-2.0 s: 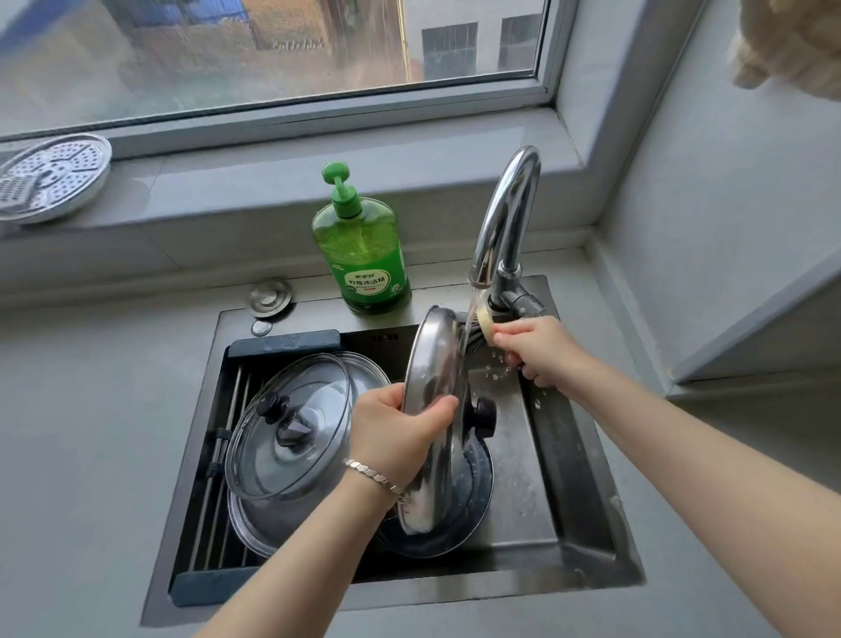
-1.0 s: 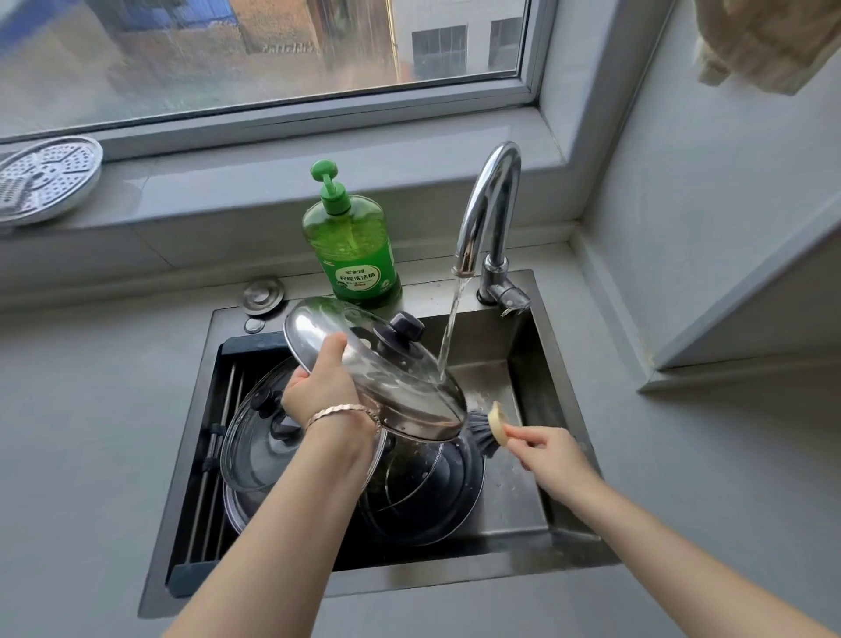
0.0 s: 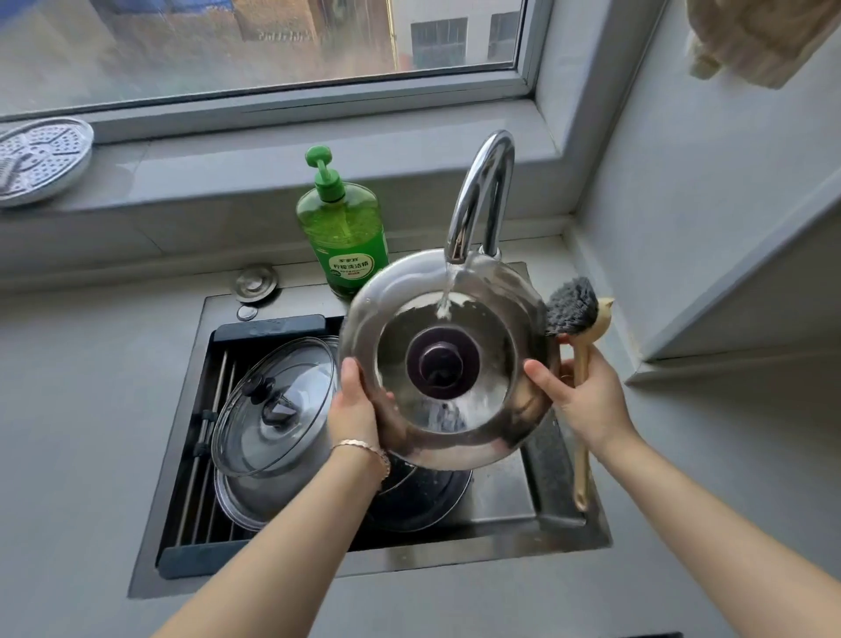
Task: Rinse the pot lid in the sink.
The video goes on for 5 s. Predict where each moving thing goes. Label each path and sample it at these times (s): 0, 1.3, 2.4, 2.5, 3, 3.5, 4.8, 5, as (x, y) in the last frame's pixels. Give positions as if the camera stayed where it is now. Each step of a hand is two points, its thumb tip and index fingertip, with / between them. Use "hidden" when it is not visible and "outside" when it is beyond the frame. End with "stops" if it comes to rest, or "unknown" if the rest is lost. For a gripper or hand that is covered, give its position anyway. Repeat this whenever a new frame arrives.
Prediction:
domed steel lid with black knob: (444, 362) (264, 399) stops
dish brush with beige handle: (582, 355) (485, 421) (519, 441) (521, 442) (520, 422) (547, 400) (385, 328) (380, 323)
glass lid with steel knob: (394, 474) (394, 474) (391, 410) (394, 405) (423, 388) (478, 408) (342, 368) (337, 372)
left hand: (353, 352)/(381, 376) (194, 433)/(232, 426) (393, 471)/(398, 477) (392, 461)/(398, 467) (449, 438)/(453, 429) (469, 477)/(450, 425) (379, 456)/(383, 375) (380, 460)/(383, 376)
right hand: (524, 360)/(543, 341) (466, 430)/(462, 429) (506, 453)/(496, 454) (508, 458)/(500, 466) (505, 432)/(498, 429) (555, 403)/(525, 380) (398, 341)/(375, 325) (389, 336)/(367, 318)

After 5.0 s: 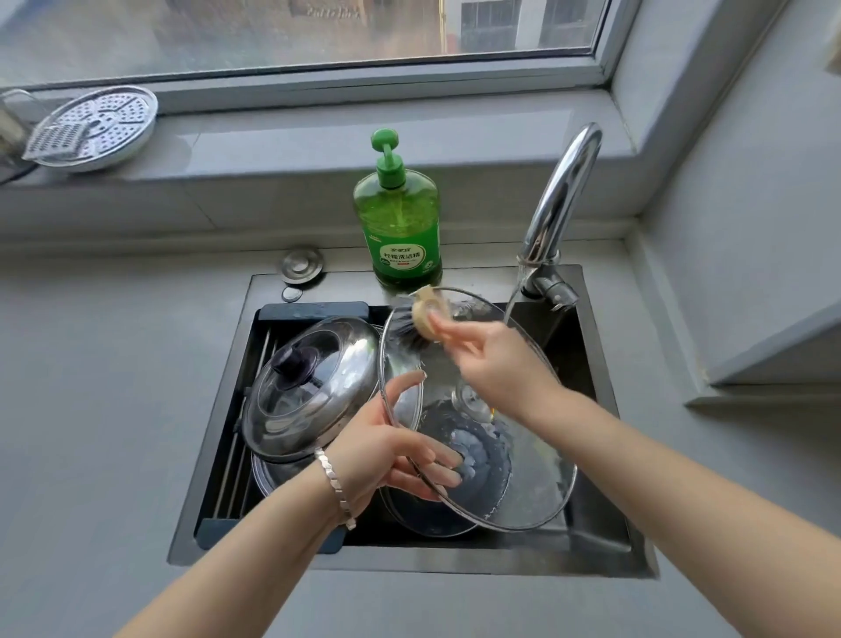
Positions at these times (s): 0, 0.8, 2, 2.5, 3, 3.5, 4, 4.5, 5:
dish brush with beige handle: (438, 321) (498, 427) (561, 342) (481, 344) (481, 309) (496, 330) (551, 305) (504, 380) (634, 346)
glass lid with steel knob: (477, 408) (440, 342) (503, 422) (466, 393) (474, 409) (468, 381) (470, 351) (422, 334) (500, 383)
left hand: (433, 466)/(438, 378) (412, 426)/(407, 335) (485, 407)/(494, 419) (406, 334)/(445, 364) (467, 398)/(463, 378) (472, 355)/(477, 351) (455, 328)/(457, 321) (358, 294)/(383, 310) (385, 362)/(419, 383)
right hand: (446, 337)/(424, 315) (508, 452)/(478, 429) (541, 365)/(533, 312) (498, 361)/(474, 330) (493, 325)/(471, 304) (510, 351)/(481, 316) (550, 319)/(541, 293) (511, 404)/(498, 364) (594, 333)/(600, 345)

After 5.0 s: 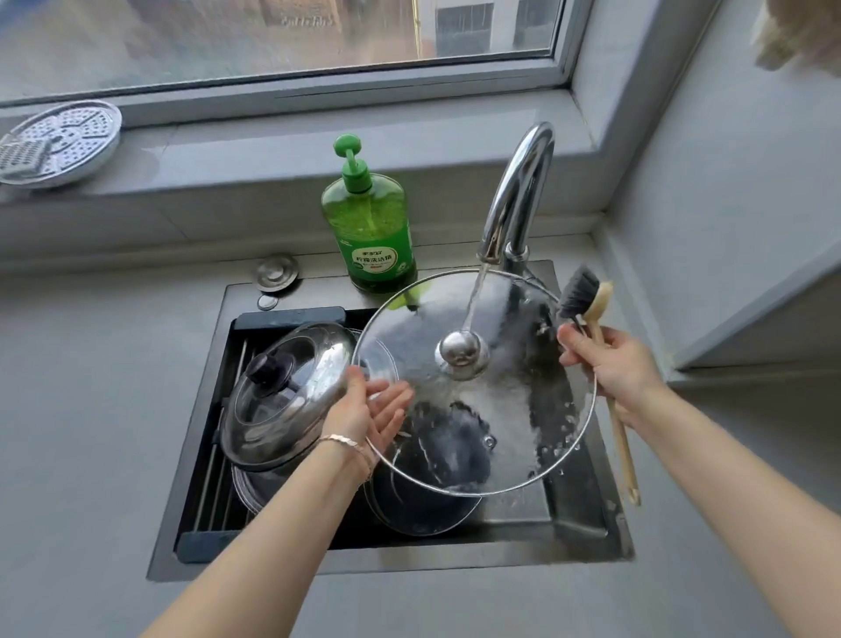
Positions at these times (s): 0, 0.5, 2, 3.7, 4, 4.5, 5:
dish brush with beige handle: (597, 335) (587, 347) (336, 352) (538, 452) (561, 420) (474, 429) (494, 375)
glass lid with steel knob: (473, 379) (458, 340) (268, 406) (270, 430) stops
flat steel lid with white knob: (424, 476) (424, 476) (424, 476) (446, 434) (486, 455) (462, 363) (450, 345)
left hand: (357, 364)/(393, 383) (354, 325)/(366, 344) (231, 413)/(231, 429) (429, 486)/(432, 482) (453, 467)/(457, 454) (425, 420)/(417, 361) (410, 409)/(395, 343)
right hand: (558, 325)/(565, 336) (553, 333)/(556, 343) (301, 361)/(317, 361) (536, 469)/(530, 479) (569, 437)/(553, 436) (492, 453)/(460, 435) (499, 392)/(473, 382)

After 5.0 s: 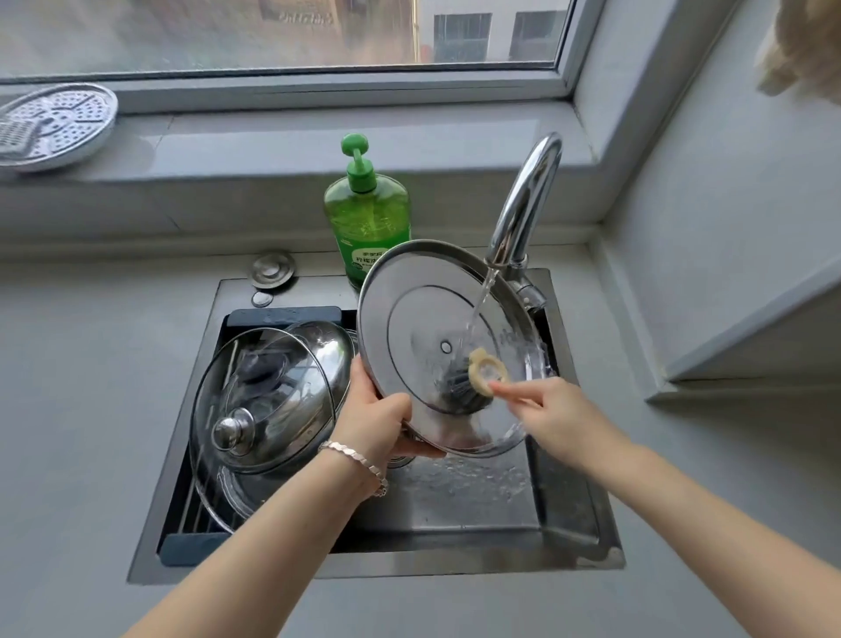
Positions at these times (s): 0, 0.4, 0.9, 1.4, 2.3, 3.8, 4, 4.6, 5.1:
dish brush with beige handle: (494, 380) (479, 320) (601, 445) (555, 347) (482, 308) (631, 384) stops
flat steel lid with white knob: (451, 349) (476, 395) (497, 446) (471, 413) (447, 393) (438, 364) (450, 366) (502, 387) (448, 364)
left hand: (410, 412)/(397, 345) (425, 445)/(430, 384) (429, 454)/(448, 449) (533, 457)/(495, 468) (449, 360)/(444, 369) (433, 333)/(429, 337) (441, 330)/(435, 335) (415, 380)/(434, 393) (435, 347)/(416, 363)
right hand: (499, 397)/(473, 386) (493, 339)/(474, 326) (574, 471)/(596, 468) (534, 366)/(544, 368) (487, 320)/(471, 302) (632, 389)/(626, 401) (634, 405)/(639, 402) (568, 326)/(564, 337) (522, 380)/(500, 403)

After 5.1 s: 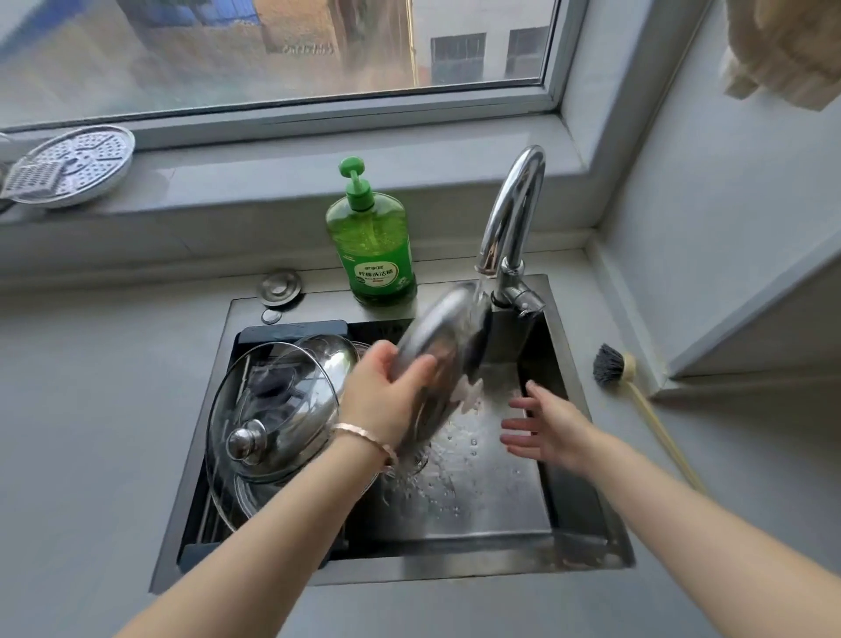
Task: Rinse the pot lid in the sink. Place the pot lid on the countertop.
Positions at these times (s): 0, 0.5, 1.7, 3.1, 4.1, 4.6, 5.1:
glass lid with steel knob: (273, 438) (273, 438) (273, 438) (273, 438) (260, 424) (93, 425) outside
flat steel lid with white knob: (444, 366) (492, 389) (440, 400) (514, 412) (442, 391) (324, 351) (102, 393)
left hand: (432, 351)/(415, 367) (501, 429)/(491, 421) (395, 344)/(388, 341) (464, 437)/(443, 408) (240, 386)/(230, 387) (66, 383)/(53, 391) outside
right hand: (522, 382)/(503, 406) (573, 413)/(553, 392) (435, 347)/(425, 367) (432, 454)/(411, 402) (402, 342)/(403, 369) (235, 318)/(252, 335) outside

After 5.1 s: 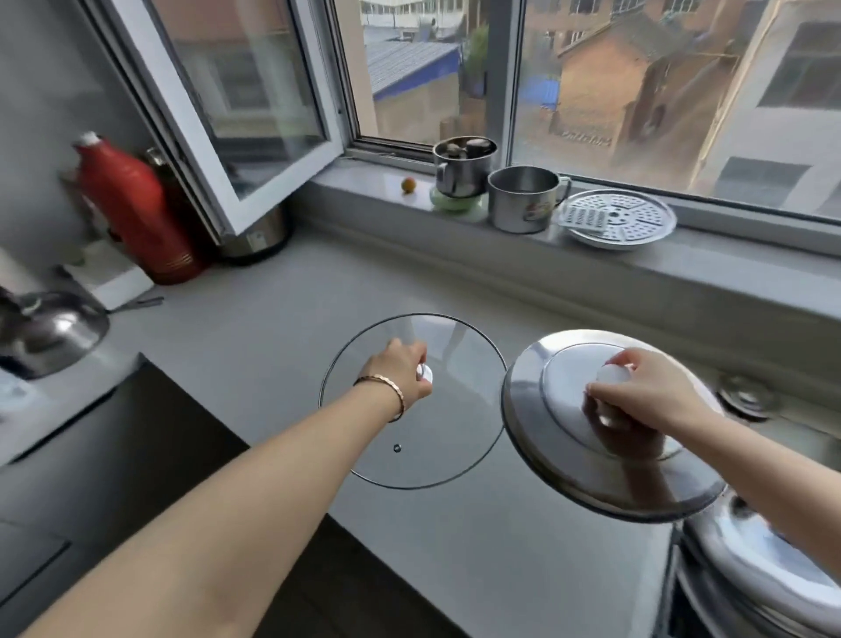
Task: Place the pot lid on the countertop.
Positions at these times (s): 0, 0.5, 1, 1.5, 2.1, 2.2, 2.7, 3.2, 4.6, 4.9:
domed steel lid with black knob: (782, 553) (782, 553) (782, 553) (782, 553) (782, 553) (782, 553) (782, 553) (807, 555) (755, 463) (744, 481)
glass lid with steel knob: (413, 400) (312, 305) (320, 267) (329, 266) (326, 259) (326, 259) hidden hidden hidden hidden
flat steel lid with white knob: (611, 424) (466, 339) (431, 319) (424, 319) (419, 306) stops
left hand: (423, 372)/(417, 363) (320, 291)/(319, 286) (327, 263)/(330, 259) (339, 264)/(344, 262) (414, 300)/(422, 304) (444, 322)/(453, 326) (743, 485)/(750, 459) (826, 523)/(812, 508) (729, 425)/(744, 429) (709, 430)/(729, 431)
right hand: (589, 389)/(600, 371) (437, 303)/(448, 292) (406, 283)/(417, 277) (402, 285)/(422, 276) (461, 346)/(468, 349) (497, 371)/(503, 375) outside/(836, 576) outside outside outside

